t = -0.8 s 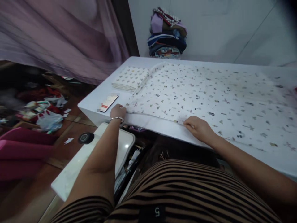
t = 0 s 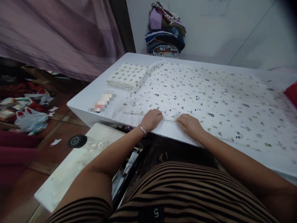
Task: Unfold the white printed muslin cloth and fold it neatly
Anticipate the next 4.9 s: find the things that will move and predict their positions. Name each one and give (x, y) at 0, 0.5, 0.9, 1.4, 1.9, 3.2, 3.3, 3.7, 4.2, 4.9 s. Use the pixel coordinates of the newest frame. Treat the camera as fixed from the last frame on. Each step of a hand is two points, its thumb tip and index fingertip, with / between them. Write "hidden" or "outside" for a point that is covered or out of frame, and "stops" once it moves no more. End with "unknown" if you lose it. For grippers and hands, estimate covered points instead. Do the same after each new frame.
left hand: (162, 118)/(163, 118) (169, 121)/(169, 121) (169, 120)/(169, 122) (167, 121)/(169, 124) (174, 123)/(174, 124) (187, 126)/(187, 126) (187, 125)/(186, 125) (186, 124)/(187, 123) (187, 126)/(189, 125) (204, 129)/(204, 129)
right hand: (179, 121)/(176, 122) (178, 121)/(177, 121) (178, 119)/(177, 121) (178, 124)/(174, 124) (180, 123)/(177, 123) (192, 126)/(189, 124) (192, 127)/(190, 126) (209, 131)/(205, 130) (220, 136)/(214, 131) (221, 134)/(217, 131)

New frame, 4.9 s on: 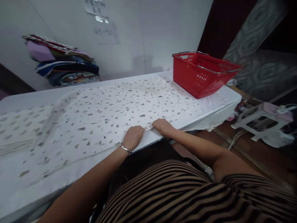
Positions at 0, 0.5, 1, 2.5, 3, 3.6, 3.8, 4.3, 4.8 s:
large white printed muslin cloth: (124, 107) (124, 107) (123, 107) (129, 111) (125, 112) (123, 116) (122, 117) (119, 117) (118, 112)
left hand: (142, 132)/(143, 133) (140, 132)/(144, 129) (138, 135)/(146, 132) (144, 135)/(144, 132) (131, 141)/(133, 137) (107, 149)/(110, 145) (95, 153)/(99, 149) (66, 167)/(71, 162) (39, 184)/(51, 177)
right hand: (155, 127)/(153, 127) (167, 121)/(165, 121) (176, 118)/(174, 118) (147, 135)/(143, 134) (149, 135)/(147, 134) (125, 143)/(123, 142) (122, 144)/(119, 143) (102, 151)/(99, 151) (92, 160)/(90, 162)

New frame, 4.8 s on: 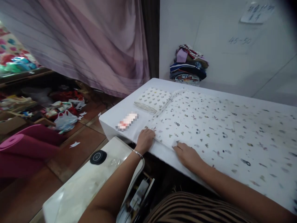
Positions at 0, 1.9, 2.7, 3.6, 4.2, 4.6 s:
large white printed muslin cloth: (232, 135) (238, 129) (247, 120) (225, 106) (234, 125) (239, 133)
left hand: (151, 136)/(155, 137) (187, 103)/(188, 99) (185, 100)/(187, 100) (168, 93)/(169, 92) (170, 92)/(168, 93) (158, 109)/(157, 110)
right hand: (178, 152)/(174, 150) (181, 132)/(177, 132) unknown

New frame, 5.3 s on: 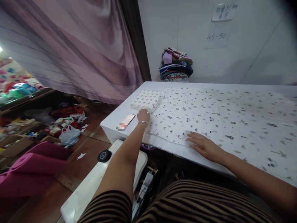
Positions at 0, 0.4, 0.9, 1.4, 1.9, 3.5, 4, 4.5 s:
large white printed muslin cloth: (220, 121) (219, 117) (217, 113) (215, 111) (214, 112) (217, 114) stops
left hand: (149, 113)/(148, 112) (159, 105)/(158, 104) (155, 103)/(154, 103) (156, 103)/(156, 103) (158, 103)/(157, 101) (151, 102)/(150, 102) (150, 115)/(149, 116) (151, 110)/(151, 112)
right hand: (193, 146)/(186, 140) (199, 147)/(192, 141) (197, 141)/(191, 137) (196, 142)/(189, 138) (194, 142)/(188, 139) (182, 144)/(179, 145) (174, 143)/(172, 144) (177, 144)/(174, 146)

